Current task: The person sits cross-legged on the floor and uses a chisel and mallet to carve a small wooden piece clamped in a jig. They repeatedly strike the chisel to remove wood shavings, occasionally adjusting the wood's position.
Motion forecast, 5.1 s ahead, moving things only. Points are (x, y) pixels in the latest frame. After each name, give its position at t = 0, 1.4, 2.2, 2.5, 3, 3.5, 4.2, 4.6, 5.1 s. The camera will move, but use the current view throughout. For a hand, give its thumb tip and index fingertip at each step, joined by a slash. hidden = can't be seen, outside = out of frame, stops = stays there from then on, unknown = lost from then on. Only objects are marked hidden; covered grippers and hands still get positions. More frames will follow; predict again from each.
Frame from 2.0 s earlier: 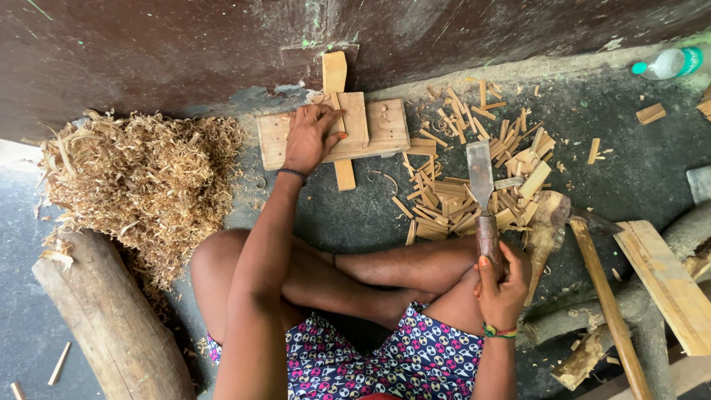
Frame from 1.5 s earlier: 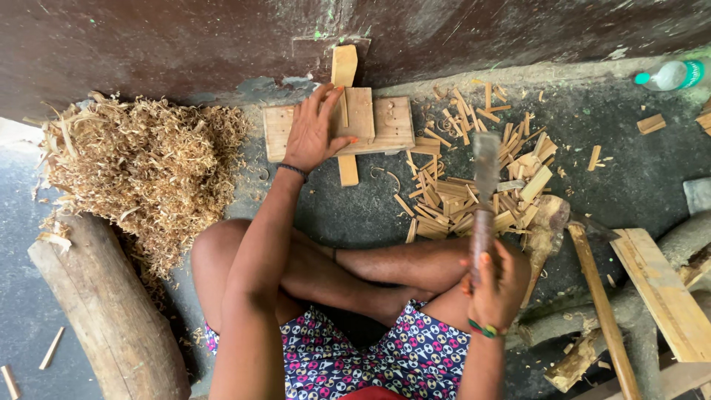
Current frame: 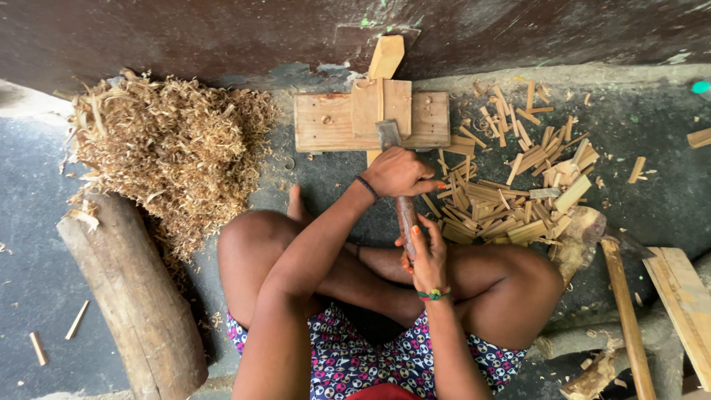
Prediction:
wide chisel with wooden handle: (401, 191) (385, 167) (394, 150) (389, 149) (429, 169) (418, 188) (411, 187) (409, 184) (405, 184)
left hand: (440, 187)/(416, 183) (429, 155)/(405, 153) (440, 136)/(417, 132) (436, 134)/(414, 130) (474, 151)/(460, 148) (458, 170)/(447, 167) (451, 166)/(436, 166) (449, 166)/(433, 165) (444, 165)/(432, 165)
right hand: (416, 228)/(412, 218) (389, 203)/(389, 197) (397, 185)/(401, 180) (392, 184)/(395, 178) (434, 203)/(428, 197) (428, 221)/(428, 213) (421, 219)/(421, 212) stops

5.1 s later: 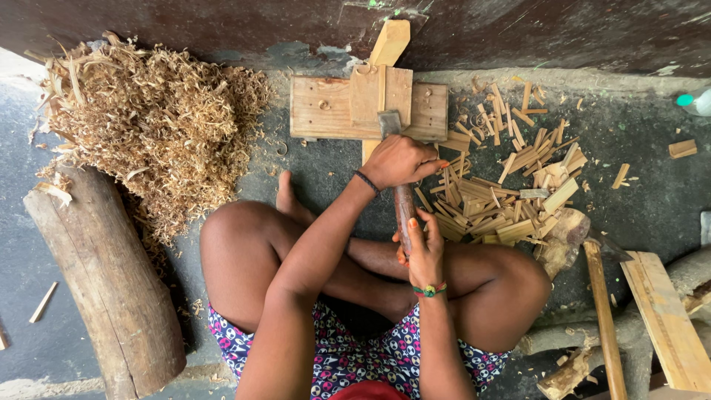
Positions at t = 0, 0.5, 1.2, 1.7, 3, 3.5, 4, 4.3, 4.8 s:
wide chisel with wooden handle: (400, 182) (399, 182) (394, 179) (392, 171) (389, 145) (423, 146) (427, 179) (428, 177) (410, 186)
left hand: (441, 166)/(428, 165) (442, 165)/(428, 163) (434, 163)/(412, 162) (434, 154)/(410, 154) (438, 129)/(417, 125) (403, 139)/(388, 132) (383, 132)/(370, 94) (381, 125)/(369, 89) (446, 177)/(441, 153)
right hand: (413, 220)/(409, 212) (413, 219)/(409, 211) (400, 216)/(400, 209) (397, 209)/(397, 203) (391, 180)/(392, 176) (434, 189)/(421, 191) (432, 217)/(429, 211) (429, 217)/(428, 210) (418, 223)/(416, 216)

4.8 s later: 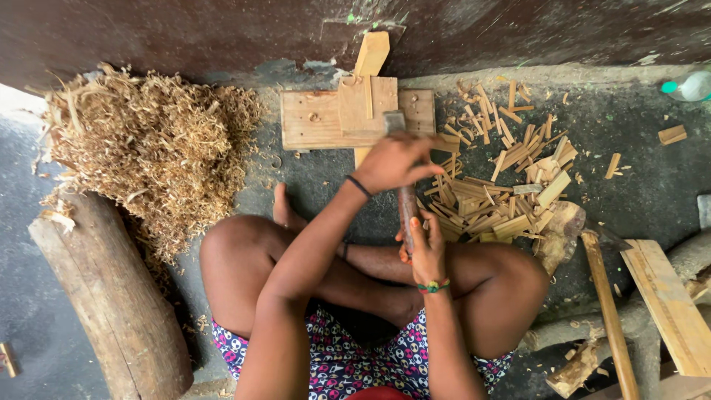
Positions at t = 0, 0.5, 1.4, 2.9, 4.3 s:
wide chisel with wooden handle: (403, 183) (394, 183) (383, 138) (407, 167) (409, 164)
left hand: (438, 172)/(432, 149) (435, 170)/(418, 168) (430, 131)/(399, 127) (383, 128)/(367, 91) (371, 120)/(372, 93)
right hand: (414, 219)/(412, 213) (408, 219)/(403, 214) (390, 180)/(393, 175) (411, 196)/(412, 195) (414, 194)/(414, 194)

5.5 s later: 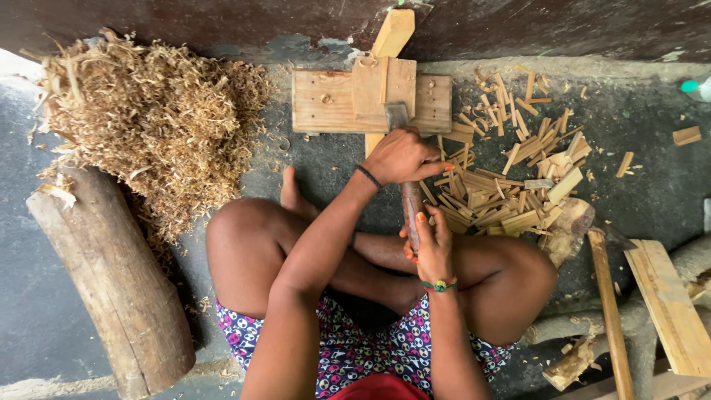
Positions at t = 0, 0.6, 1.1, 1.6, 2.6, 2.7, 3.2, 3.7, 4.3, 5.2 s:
wide chisel with wooden handle: (407, 177) (395, 173) (391, 166) (390, 156) (389, 141) (389, 138) (427, 144) (422, 170) (437, 165) (404, 167)
left hand: (447, 170)/(421, 166) (436, 149)/(423, 151) (434, 149)/(418, 147) (434, 141)/(413, 140) (437, 119)/(417, 119) (438, 119)/(423, 116) (408, 127)/(392, 102) (384, 114)/(369, 73) (432, 136)/(421, 92) (444, 156)/(423, 154)
right hand: (421, 215)/(417, 210) (402, 211)/(403, 208) (392, 204)/(394, 201) (391, 196)/(392, 193) (386, 172)/(386, 169) (384, 171)/(386, 169) (429, 182)/(425, 183) (425, 203)/(426, 204) (438, 204)/(438, 203) (414, 204)/(412, 203)

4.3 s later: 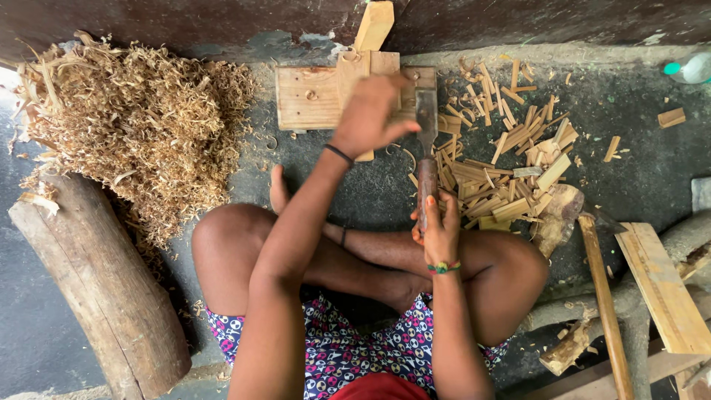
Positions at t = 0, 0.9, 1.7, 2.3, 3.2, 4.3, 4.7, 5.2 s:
wide chisel with wooden handle: (427, 158) (394, 161) (386, 147) (387, 135) (422, 142) (426, 163) (424, 166) (395, 169)
thin wooden strip: (367, 67) (367, 67) (367, 67) (367, 67) (367, 67) (370, 82) (367, 74) (367, 74)
left hand: (420, 129)/(407, 85) (433, 148)/(412, 148) (428, 130)/(414, 130) (431, 117)/(400, 119) (380, 111)/(366, 86) (372, 109)/(361, 79) (418, 133)/(407, 86) (436, 161)/(415, 157)
right hand: (430, 197)/(429, 196) (406, 198)/(403, 197) (394, 185)/(395, 186) (392, 171)/(394, 174) (427, 177)/(421, 182) (429, 196)/(425, 201) (427, 205)/(426, 203) (407, 207)/(406, 208)

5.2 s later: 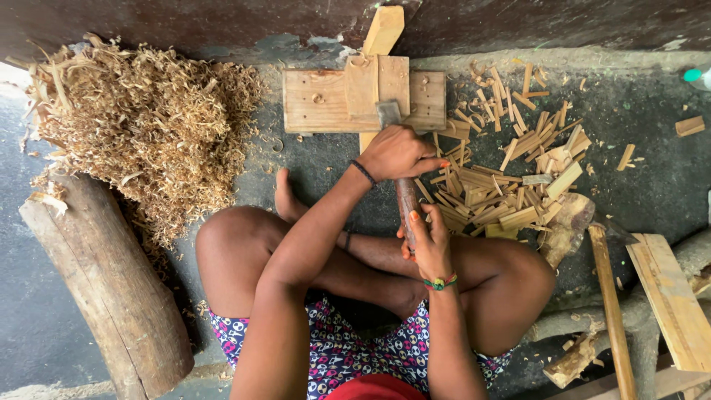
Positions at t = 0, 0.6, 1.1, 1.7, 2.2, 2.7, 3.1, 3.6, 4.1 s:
wide chisel with wooden handle: (401, 174) (393, 169) (388, 159) (389, 141) (399, 139) (406, 179) (403, 173) (397, 172) (393, 167)
left hand: (443, 167)/(422, 162) (438, 152)/(417, 155) (431, 145)/(407, 147) (433, 113)/(408, 115) (447, 115)/(430, 110) (449, 165)/(430, 162) (445, 158)/(430, 155) (439, 155)/(421, 154) (436, 152)/(406, 150)
right hand: (413, 213)/(411, 214) (407, 207)/(405, 211) (395, 196)/(395, 198) (390, 167)/(393, 174) (409, 171)/(400, 178) (418, 212)/(416, 219) (416, 209)/(413, 215) (404, 206)/(407, 212) (393, 200)/(396, 208)

